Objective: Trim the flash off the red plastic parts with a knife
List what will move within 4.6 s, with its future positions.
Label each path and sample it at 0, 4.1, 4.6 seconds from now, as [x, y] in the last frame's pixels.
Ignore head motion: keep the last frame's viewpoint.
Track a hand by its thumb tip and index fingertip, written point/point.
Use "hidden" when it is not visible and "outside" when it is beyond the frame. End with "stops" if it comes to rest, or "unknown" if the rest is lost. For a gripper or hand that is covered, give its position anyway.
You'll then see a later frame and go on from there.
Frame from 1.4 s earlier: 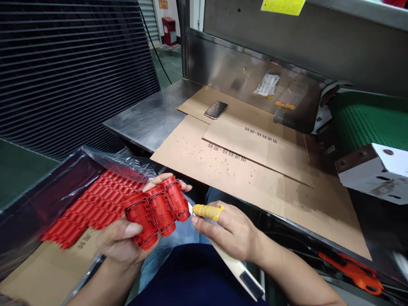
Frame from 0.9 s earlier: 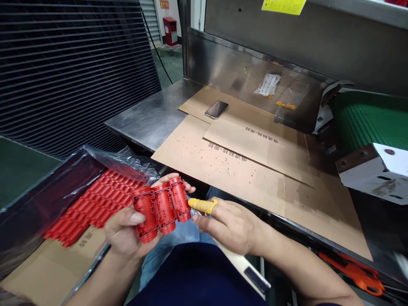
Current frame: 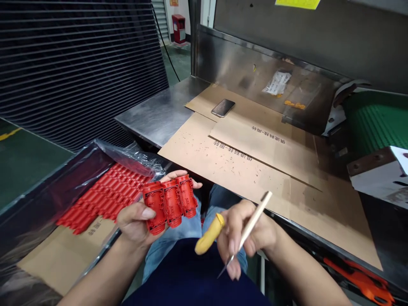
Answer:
opened three-section red plastic part: [170, 203] [156, 210] [159, 201]
cream-handled utility knife: [248, 230] [274, 244] [264, 177]
left hand: [147, 214]/[178, 172] [131, 231]/[166, 174] [138, 206]/[169, 174]
right hand: [241, 248]/[227, 247] [280, 271]/[261, 266] [244, 164]/[243, 163]

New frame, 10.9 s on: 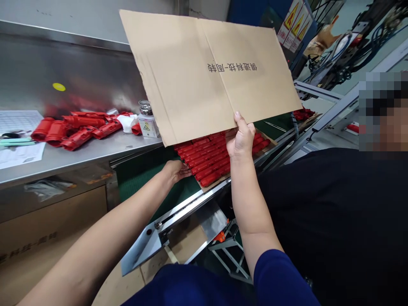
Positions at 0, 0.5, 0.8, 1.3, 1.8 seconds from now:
empty printed cardboard sheet: [214, 75] [223, 78] [229, 80] [249, 105] hidden
cardboard sheet loaded with rows of red parts: [217, 153] [221, 154] [217, 154] [185, 174] [105, 227]
left hand: [187, 154]/[188, 158] [188, 157]/[189, 160] [189, 157]/[189, 160] [153, 187]/[153, 189] [55, 247]/[69, 226]
right hand: [237, 112]/[239, 115] [244, 112]/[247, 111] [247, 112]/[251, 113] [260, 110]/[256, 111] unknown

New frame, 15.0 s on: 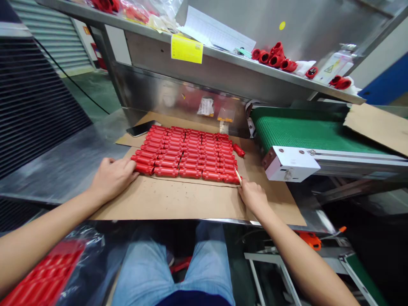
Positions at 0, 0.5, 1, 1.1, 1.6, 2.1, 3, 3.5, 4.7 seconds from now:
cream-handled utility knife: [239, 178] [233, 201] [232, 199] [246, 195] [251, 205] [250, 202] [188, 164] [189, 191] [202, 245]
closed red plastic tube part: [141, 168] [142, 168] [105, 211] [125, 224] [166, 222] [162, 223] [165, 228] [150, 238] [165, 253]
left hand: [137, 172]/[132, 173] [140, 170]/[141, 166] [113, 218]/[112, 203] [129, 229]/[132, 219] [159, 218]/[166, 213] [156, 220]/[161, 214] [157, 223]/[168, 214] [153, 235]/[155, 222] [160, 264]/[154, 255]
right hand: [241, 189]/[243, 188] [230, 212]/[231, 213] [241, 217]/[230, 212] [249, 216]/[240, 209] [253, 220]/[252, 217] [254, 219]/[254, 220] [191, 181]/[193, 179] [186, 218]/[180, 199] [174, 249]/[184, 252]

